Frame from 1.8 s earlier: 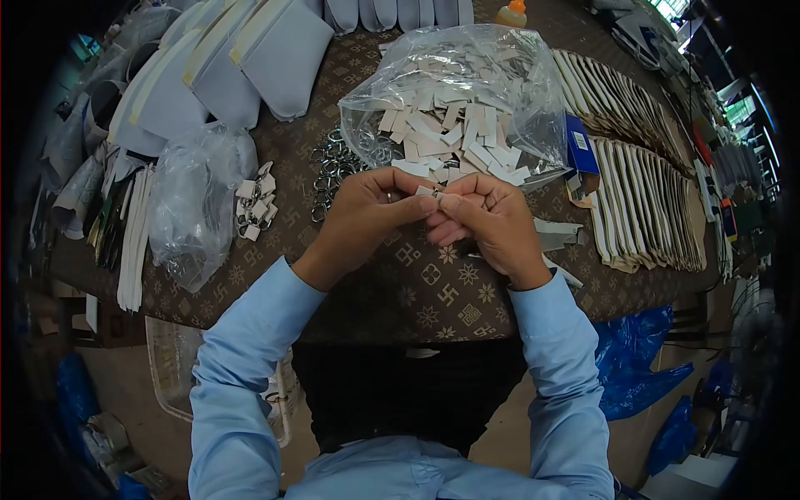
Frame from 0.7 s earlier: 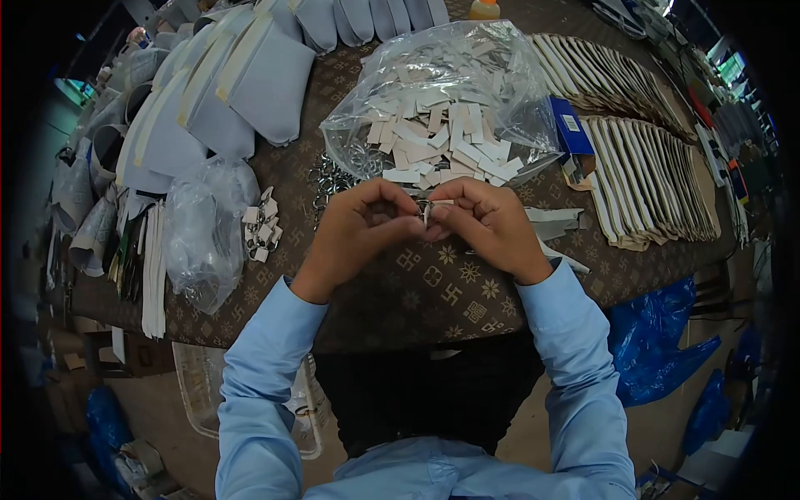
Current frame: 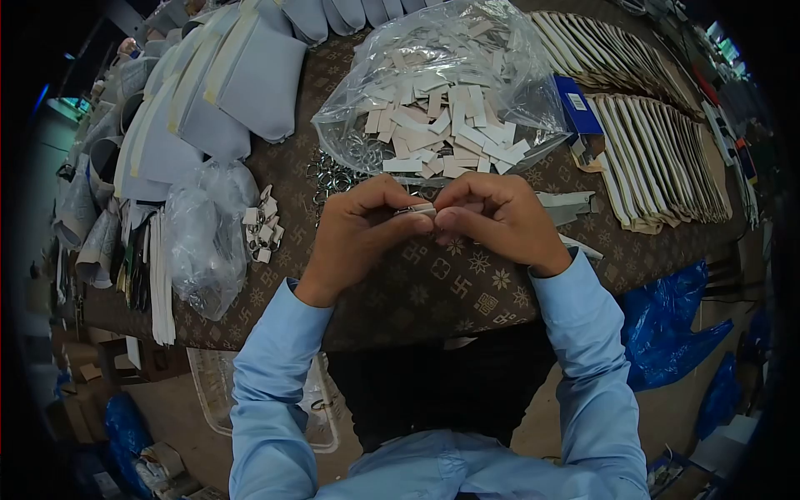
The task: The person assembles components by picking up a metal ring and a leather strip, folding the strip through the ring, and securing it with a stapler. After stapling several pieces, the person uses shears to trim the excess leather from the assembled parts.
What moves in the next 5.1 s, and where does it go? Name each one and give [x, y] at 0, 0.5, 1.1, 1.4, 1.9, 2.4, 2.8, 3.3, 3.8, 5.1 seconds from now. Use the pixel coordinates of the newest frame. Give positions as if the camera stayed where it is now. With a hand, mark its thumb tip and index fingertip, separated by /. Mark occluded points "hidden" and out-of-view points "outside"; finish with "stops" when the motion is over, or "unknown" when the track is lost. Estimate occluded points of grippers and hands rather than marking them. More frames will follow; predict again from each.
metal plier stapler: [552, 210] [552, 210] [552, 210] [531, 226] [529, 217] [527, 216] [526, 215] [533, 223] [543, 209] [543, 209]
white leather strip: [424, 210] [428, 209] [445, 226] [454, 244] [461, 227] [467, 225] [468, 226] [466, 224] [265, 201] hidden
metal ring: [405, 211] [414, 212] [432, 224] [444, 240] [449, 228] [456, 227] [457, 228] [455, 223] hidden hidden
white leather strip: hidden hidden hidden hidden hidden hidden hidden hidden [515, 174] [422, 167]
left hand: [424, 224]/[423, 209] [429, 225]/[436, 202] [440, 233]/[443, 219] [447, 249]/[441, 236] [449, 238]/[447, 227] [459, 232]/[458, 222] [458, 233]/[458, 222] [456, 229]/[454, 218] [267, 208]/[263, 194] [391, 167]/[401, 159]
right hand: [445, 216]/[438, 212] [445, 212]/[441, 211] [459, 232]/[461, 229] [540, 255]/[548, 216] [534, 254]/[565, 196] [533, 252]/[561, 195] [532, 251]/[560, 194] [534, 254]/[567, 213] [519, 190]/[527, 166] [443, 166]/[440, 171]

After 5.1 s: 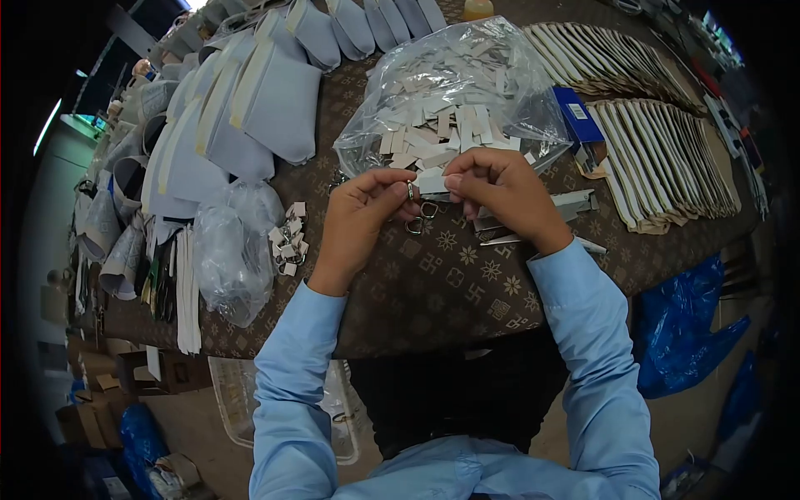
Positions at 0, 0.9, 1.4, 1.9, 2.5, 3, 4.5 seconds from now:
metal plier stapler: [559, 209] [559, 209] [559, 209] [559, 209] [532, 220] [530, 216] [530, 225]
white leather strip: [432, 184] [415, 203] [432, 199] [425, 205] [445, 225] [473, 231] [473, 228]
metal ring: [411, 191] [424, 203] [428, 200] [410, 204] [433, 223] [462, 232] [464, 228]
left hand: [405, 185]/[414, 177] [408, 196]/[420, 185] [414, 201]/[419, 188] [418, 212]/[422, 202] [442, 231]/[440, 221] [465, 238]/[465, 227] [464, 235]/[459, 224]
right hand: [451, 182]/[449, 186] [434, 197]/[427, 198] [425, 215]/[424, 196] [435, 209]/[434, 195] [561, 221]/[566, 180] [537, 250]/[568, 192] [538, 253]/[577, 219]

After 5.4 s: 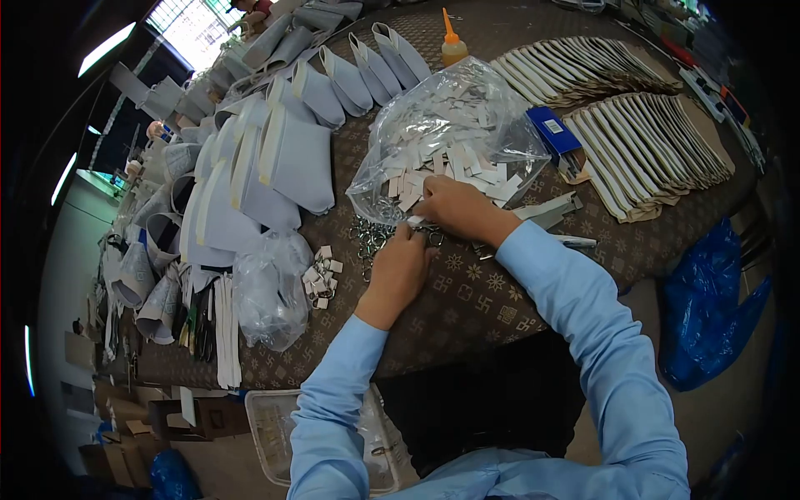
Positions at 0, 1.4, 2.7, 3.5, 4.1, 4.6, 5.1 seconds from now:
metal plier stapler: [538, 219] [538, 219] [518, 230] [517, 230] [510, 235] stops
white leather strip: [416, 220] [423, 227] [466, 253] [467, 243] hidden hidden hidden
metal ring: hidden [417, 230] [456, 256] [458, 246] hidden hidden hidden
white leather strip: hidden hidden hidden hidden hidden [442, 170] [430, 201]
left hand: [429, 251]/[422, 243] [411, 231]/[412, 221] [462, 262]/[457, 251] [464, 253]/[460, 244] [317, 251]/[311, 243] [432, 242]/[431, 231] [415, 221]/[420, 211]
right hand: [428, 214]/[422, 211] [420, 237]/[420, 223] [533, 256]/[545, 201] [529, 255]/[553, 216] [480, 209]/[475, 199] [447, 182]/[446, 176] [442, 195]/[436, 189]

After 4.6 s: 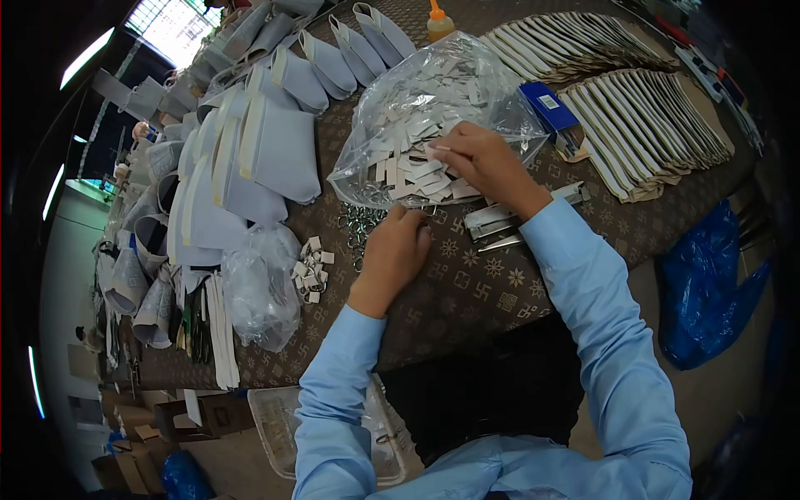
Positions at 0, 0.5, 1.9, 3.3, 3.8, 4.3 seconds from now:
white leather strip: [432, 151] [420, 185] [415, 210] [442, 230] [470, 242] [467, 232]
metal ring: hidden [408, 202] [414, 211] [432, 229] [460, 246] [459, 235]
left hand: [425, 228]/[423, 216] [405, 207]/[410, 196] [396, 215]/[403, 200] [438, 235]/[435, 227] [464, 248]/[461, 241] [461, 243]/[458, 233]
right hand: [438, 163]/[437, 157] [433, 178]/[426, 172] [413, 222]/[417, 200] [471, 218]/[467, 190] [536, 249]/[552, 188] [536, 249]/[557, 204]

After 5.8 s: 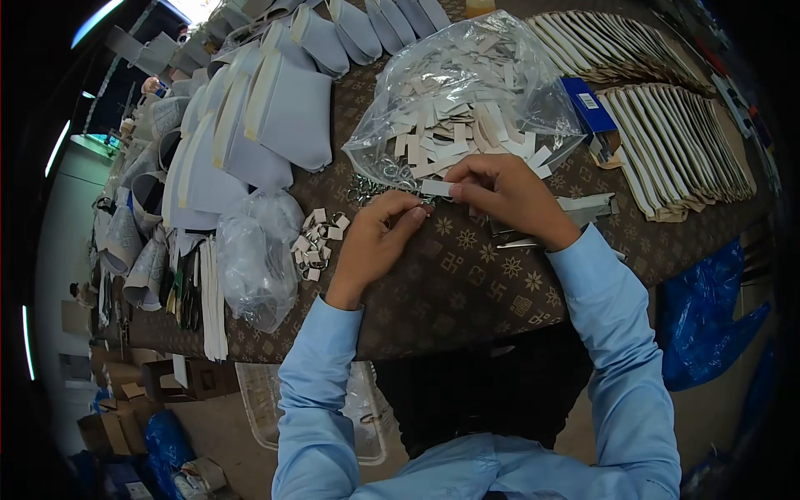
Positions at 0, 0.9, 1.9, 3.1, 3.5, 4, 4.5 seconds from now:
white leather strip: [438, 187] [442, 209] [433, 204] [432, 213] [435, 212] [436, 215] [434, 229]
metal ring: [424, 204] [432, 202] [418, 207] [415, 211] [419, 214] [420, 214] [417, 229]
left hand: [421, 213]/[423, 204] [428, 212]/[433, 194] [410, 200]/[419, 202] [423, 217]/[428, 202] [429, 219]/[430, 204] [423, 224]/[426, 212] [433, 230]/[434, 231]
right hand: [455, 192]/[451, 185] [459, 212]/[462, 208] [445, 222]/[436, 197] [443, 209]/[439, 208] [442, 220]/[444, 219] [444, 217]/[451, 220] [442, 230]/[440, 231]

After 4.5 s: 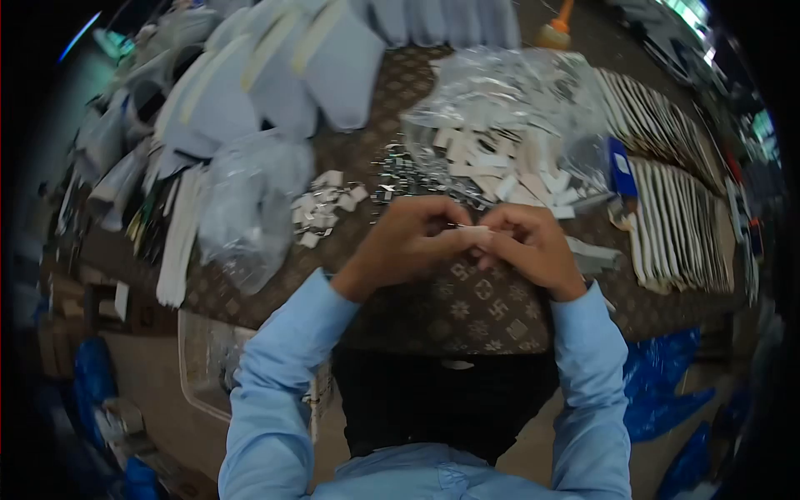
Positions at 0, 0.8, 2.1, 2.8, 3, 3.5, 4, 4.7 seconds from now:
metal plier stapler: [582, 259] [563, 256] [563, 252] [563, 252] [563, 252] [563, 252] [548, 257] [545, 256]
white leather strip: [474, 234] [449, 198] [506, 276] [508, 288] [509, 284] [508, 287] [491, 254] [507, 258]
metal ring: [459, 229] hidden [494, 272] [496, 281] [500, 279] [498, 282] [478, 252] [497, 257]
left hand: [478, 235]/[472, 236] [437, 201]/[442, 202] [492, 279]/[499, 266] [496, 295]/[500, 283] [500, 294]/[500, 279] [491, 295]/[498, 282] [482, 263]/[481, 253] [495, 263]/[496, 253]
right hand: [482, 237]/[476, 237] [577, 284]/[600, 245] [517, 288]/[527, 262] [516, 297]/[525, 299] [514, 298]/[519, 297] [515, 300]/[519, 300] [557, 292]/[578, 245] [558, 293]/[597, 245]

